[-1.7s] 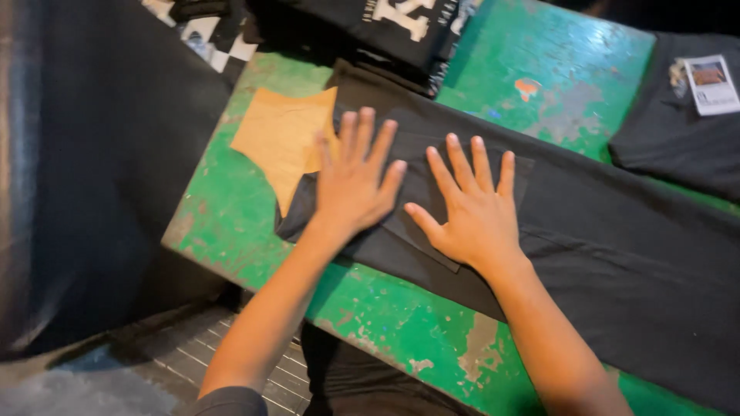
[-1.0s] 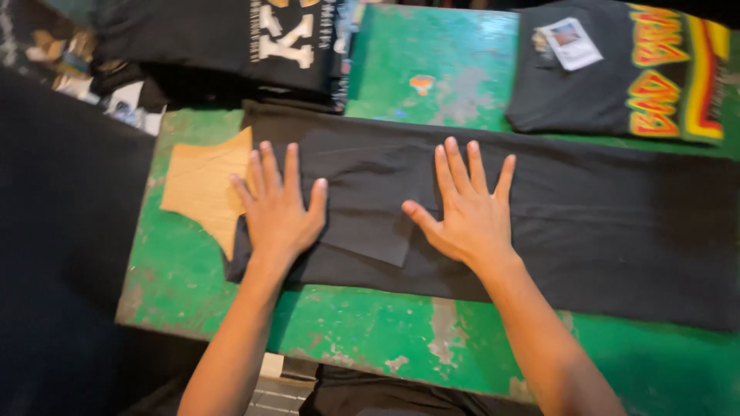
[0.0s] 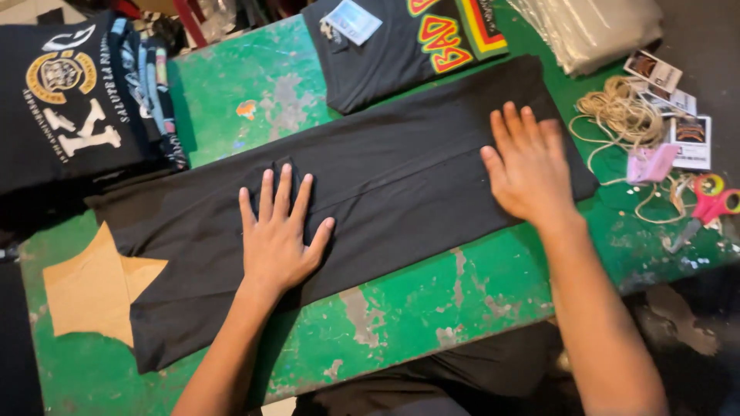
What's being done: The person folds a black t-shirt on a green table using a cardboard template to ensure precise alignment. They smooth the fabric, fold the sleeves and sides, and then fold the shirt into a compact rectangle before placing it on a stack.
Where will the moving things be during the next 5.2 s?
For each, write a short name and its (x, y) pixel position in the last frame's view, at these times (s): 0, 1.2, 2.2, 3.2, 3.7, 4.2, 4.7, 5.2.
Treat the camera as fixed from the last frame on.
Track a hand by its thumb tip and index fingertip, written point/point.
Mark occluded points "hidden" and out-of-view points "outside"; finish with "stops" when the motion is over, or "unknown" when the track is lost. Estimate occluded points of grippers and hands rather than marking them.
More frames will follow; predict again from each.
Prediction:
black t-shirt with round mountain logo: (353, 202) (353, 207) (344, 198) (361, 194) (372, 194) (378, 193) (368, 192) (362, 199)
left hand: (331, 225)/(309, 177) (329, 221)/(293, 174) (250, 190)/(225, 159) (258, 200)/(247, 211) (286, 214)/(268, 179) (279, 251)/(270, 233) (273, 232)/(247, 202) (373, 177)/(376, 157)
right hand: (483, 153)/(492, 117) (484, 89)/(506, 56) (423, 129)/(422, 98) (416, 133)/(420, 94) (417, 132)/(421, 92) (414, 132)/(417, 92) (415, 131)/(421, 92) (535, 113)/(539, 88)

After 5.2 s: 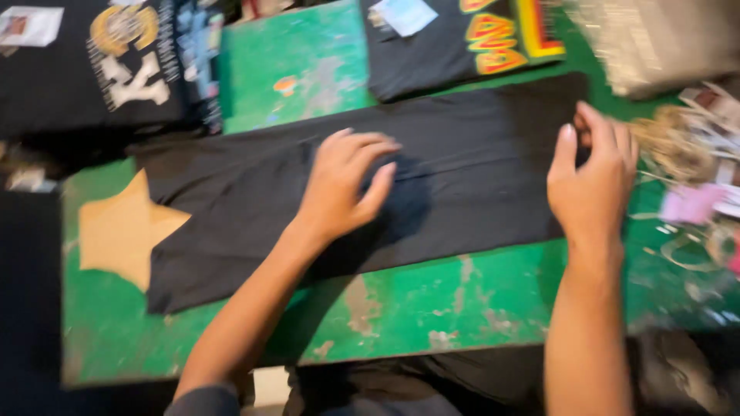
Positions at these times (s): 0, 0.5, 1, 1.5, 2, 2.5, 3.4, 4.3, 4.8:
black t-shirt with round mountain logo: (376, 191) (403, 189) (385, 202) (344, 203) (312, 214) (309, 213) (326, 207) (319, 208) (316, 205)
left hand: (389, 170)/(396, 151) (566, 99)/(584, 55) (545, 73)/(579, 65) (482, 86)/(501, 83) (405, 123)/(419, 113) (396, 127)/(411, 117) (410, 116)/(405, 106) (420, 108)/(433, 80) (474, 134)/(491, 110)
right hand: (570, 131)/(578, 106) (607, 222)/(639, 215) (602, 227)/(620, 228) (537, 235)/(578, 218) (444, 249)/(442, 241) (433, 253)/(434, 255) (435, 257)/(432, 246) (482, 237)/(493, 211) (478, 238)/(485, 214)

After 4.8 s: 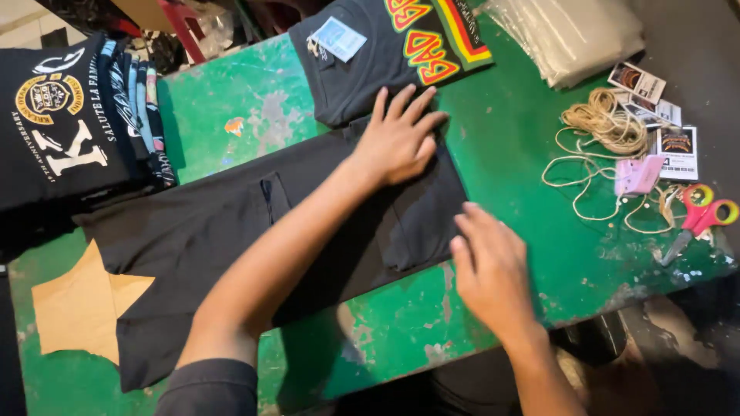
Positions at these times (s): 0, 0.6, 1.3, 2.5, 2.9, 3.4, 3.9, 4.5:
black t-shirt with round mountain logo: (289, 237) (353, 240) (265, 252) (250, 256) (269, 245) (267, 245) (272, 248) (286, 252)
cardboard folding template: (84, 306) (132, 296) (150, 296) (150, 296) (150, 296) (150, 296) (150, 296) (166, 319)
left hand: (432, 141)/(443, 115) (461, 120)/(481, 108) (185, 206)/(216, 191) (230, 247)/(191, 220) (245, 248)/(201, 218) (246, 250)/(200, 220) (231, 250)/(196, 224) (188, 245)/(183, 246)
right hand: (454, 240)/(456, 216) (523, 221)/(536, 214) (232, 337)/(227, 333) (245, 282)/(223, 243) (314, 177)/(306, 141) (289, 280)/(271, 236) (358, 207)/(369, 173) (341, 207)/(349, 192)

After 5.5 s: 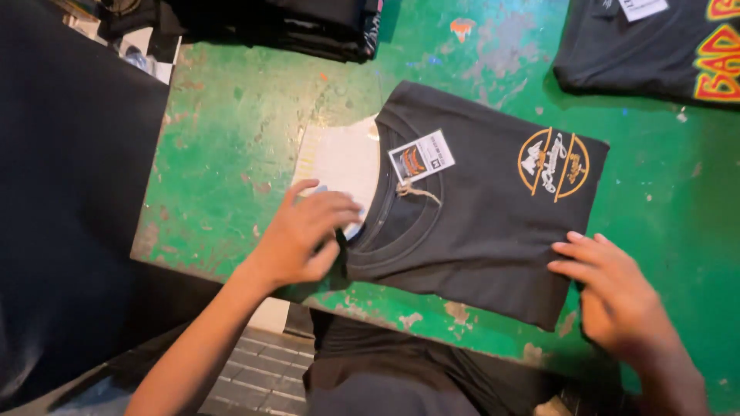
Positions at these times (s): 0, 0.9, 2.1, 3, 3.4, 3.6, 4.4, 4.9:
black t-shirt with round mountain logo: (474, 202) (477, 214) (468, 198) (480, 196) (491, 189) (491, 193) (493, 200) (483, 204)
cardboard folding template: (343, 165) (341, 183) (339, 163) stops
left hand: (327, 243)/(357, 224) (406, 85)/(397, 89) (389, 249)/(366, 202) (383, 244)/(371, 204) (413, 216)/(405, 208) (408, 221)/(404, 210) (420, 216)/(423, 203) (519, 136)/(526, 116)
right hand: (589, 281)/(554, 269) (588, 141)/(585, 144) (375, 212)/(350, 160) (442, 183)/(424, 183) (431, 205)/(424, 200) (434, 193)/(430, 188) (495, 164)/(486, 150) (621, 138)/(614, 128)

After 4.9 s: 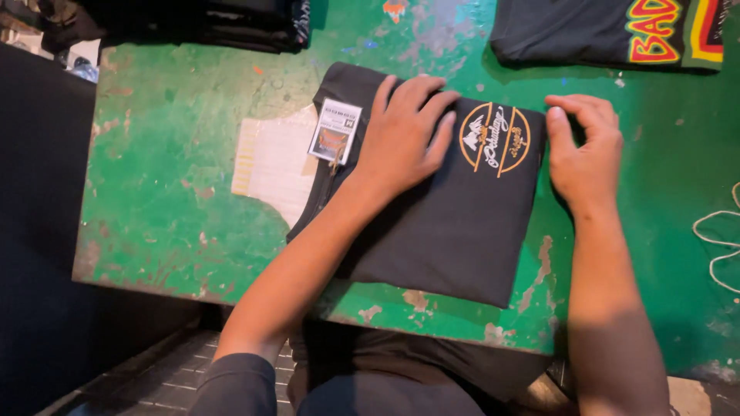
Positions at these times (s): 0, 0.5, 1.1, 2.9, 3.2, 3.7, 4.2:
black t-shirt with round mountain logo: (428, 191) (427, 187) (431, 188) (437, 182) (428, 195) (416, 199) (406, 188)
left hand: (451, 118)/(456, 96) (453, 123)/(456, 87) (459, 123)/(460, 86) (470, 69)/(495, 83) (447, 65)/(478, 77) (343, 36)/(391, 54) (287, 51)/(312, 54)
right hand: (556, 110)/(550, 101) (561, 113)/(557, 114) (581, 134)/(551, 127) (629, 142)/(637, 179) (551, 82)/(550, 134) (536, 83)/(545, 133) (522, 83)/(529, 129)

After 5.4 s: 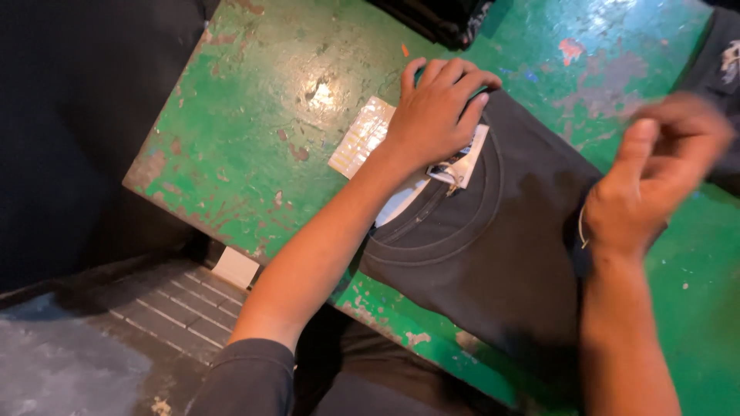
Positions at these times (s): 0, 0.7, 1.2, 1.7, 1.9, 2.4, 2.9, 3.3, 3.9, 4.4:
black t-shirt with round mountain logo: (509, 237) (518, 237) (526, 236) (517, 250) (511, 241) (511, 241) (503, 234) (517, 233) (508, 232) (510, 236)
cardboard folding template: (376, 156) (376, 156) (376, 156) (396, 154) (393, 151) (381, 155) (381, 155) (381, 155) (381, 155) (386, 160)
left hand: (483, 95)/(497, 85) (475, 100)/(498, 81) (503, 241)/(503, 185) (351, 141)/(342, 109) (365, 130)/(349, 114) (348, 212)/(346, 207) (363, 277)/(348, 267) (366, 274)/(343, 266) (357, 194)/(340, 168) (360, 160)/(341, 130)
right hand: (659, 127)/(669, 130) (494, 160)/(513, 106) (527, 150)/(543, 103) (514, 221)/(539, 167) (537, 268)/(569, 218) (452, 280)/(445, 255) (372, 252)/(374, 244) (362, 253)/(366, 232) (493, 82)/(488, 74) (482, 92)/(493, 88)

